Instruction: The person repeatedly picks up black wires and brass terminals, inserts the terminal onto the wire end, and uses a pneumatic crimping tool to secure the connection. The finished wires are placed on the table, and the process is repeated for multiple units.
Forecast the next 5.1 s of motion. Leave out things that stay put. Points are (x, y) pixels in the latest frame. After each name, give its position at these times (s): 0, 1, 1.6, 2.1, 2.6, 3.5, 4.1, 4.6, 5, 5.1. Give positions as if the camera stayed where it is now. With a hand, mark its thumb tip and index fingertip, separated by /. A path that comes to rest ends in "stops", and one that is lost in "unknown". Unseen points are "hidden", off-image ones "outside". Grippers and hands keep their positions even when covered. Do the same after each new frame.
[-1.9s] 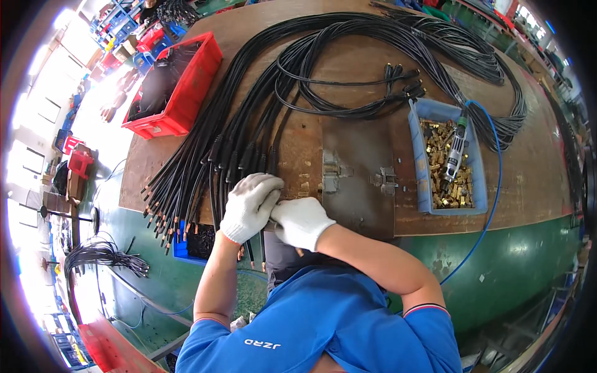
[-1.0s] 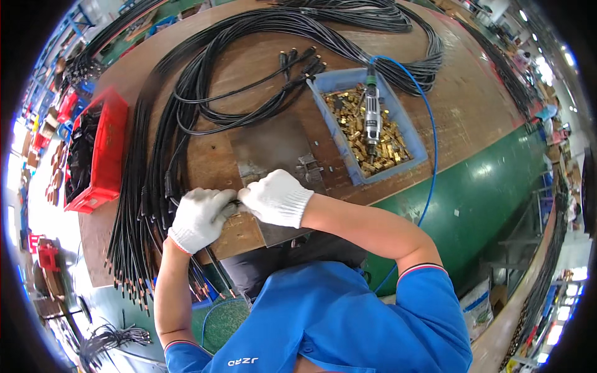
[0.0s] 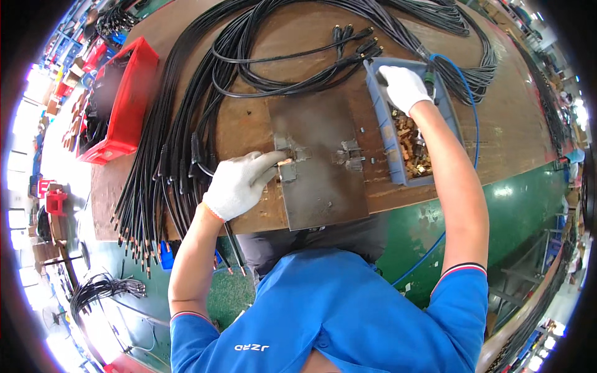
brass terminal: hidden (305, 149) (302, 152) (293, 157) (287, 154) (287, 156) (288, 155) (286, 154) (293, 154) (292, 153)
left hand: (271, 171)/(280, 156) (271, 170)/(286, 143) (275, 170)/(287, 147) (277, 168)/(278, 157) (274, 164)/(273, 155) stops
right hand: (384, 80)/(382, 76) (315, 144)/(303, 141) (312, 146)/(303, 146) (300, 153)/(296, 149) (293, 150)/(295, 142) (294, 152)/(294, 143) (293, 151)/(294, 144) (292, 150)/(294, 144) (427, 107)/(453, 90) (422, 108)/(443, 89)

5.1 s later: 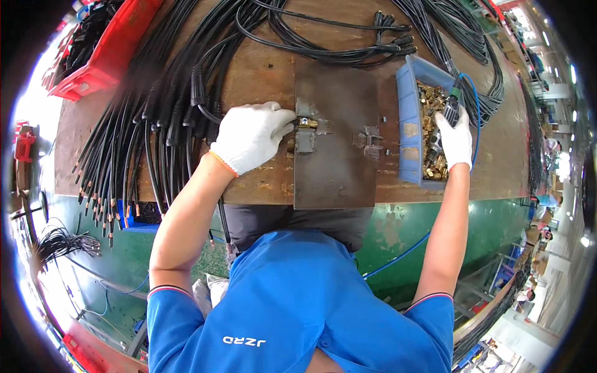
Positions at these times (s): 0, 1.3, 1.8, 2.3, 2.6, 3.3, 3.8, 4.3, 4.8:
black cable with connector sleeve: (199, 99) (196, 99) (195, 99) (196, 98) (194, 97) (197, 98) (209, 98) (255, 109) (274, 107)
brass terminal: (308, 122) (308, 124) (305, 126) (305, 124) (304, 121) (319, 128) (328, 123) (367, 102) (379, 105)
pneumatic driver with blue hose: (447, 119) (373, 73) (355, 75) (347, 79) (440, 89) (443, 124) stops
left hand: (288, 126)/(287, 117) (288, 128)/(288, 119) (287, 128)/(289, 121) (287, 127)/(289, 119) (281, 124)/(285, 115) (295, 133)/(296, 123) (308, 133)/(311, 115) (250, 121)/(262, 66) (259, 121)/(265, 91)
right hand: (437, 115)/(459, 105) (324, 91)/(331, 63) (298, 97)/(310, 80) (293, 96)/(297, 82) (450, 74)/(433, 52) (445, 100)/(461, 97) (337, 122)/(327, 116) (379, 92)/(363, 92) (391, 103)/(373, 95)

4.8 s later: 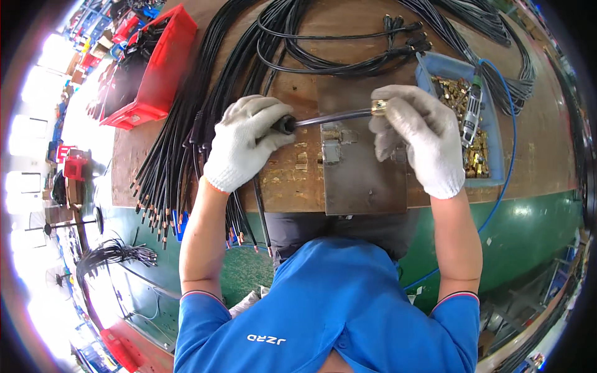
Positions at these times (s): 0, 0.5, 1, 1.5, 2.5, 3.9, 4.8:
black cable with connector sleeve: (291, 124) (296, 145) (305, 155) (317, 155) (328, 150) (279, 63) (269, 124)
brass terminal: (380, 107) (359, 150) (353, 154) (345, 154) (346, 146) hidden (328, 162)
left hand: (286, 137)/(287, 111) (308, 162)/(304, 129) (317, 173)/(322, 140) (330, 173)/(334, 138) (321, 160)/(340, 114) (330, 72)/(342, 74) (297, 104)/(335, 112)
right hand: (389, 102)/(374, 98) (358, 162)/(362, 143) (356, 168)/(360, 148) (354, 163)/(354, 151) (350, 149)/(354, 134) (329, 61)/(319, 68) (317, 168)/(326, 140)

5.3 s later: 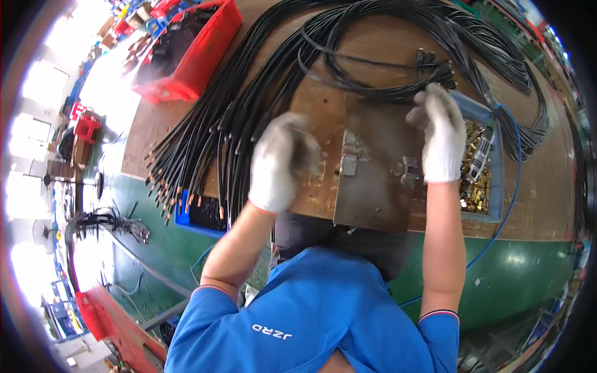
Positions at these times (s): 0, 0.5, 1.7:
black cable with connector sleeve: (284, 143) (277, 150) (273, 131)
left hand: (278, 124)/(306, 122) (259, 141)/(264, 135) (326, 182)/(334, 173)
right hand: (431, 97)/(426, 89) (269, 230)/(283, 224) (343, 189)/(350, 188)

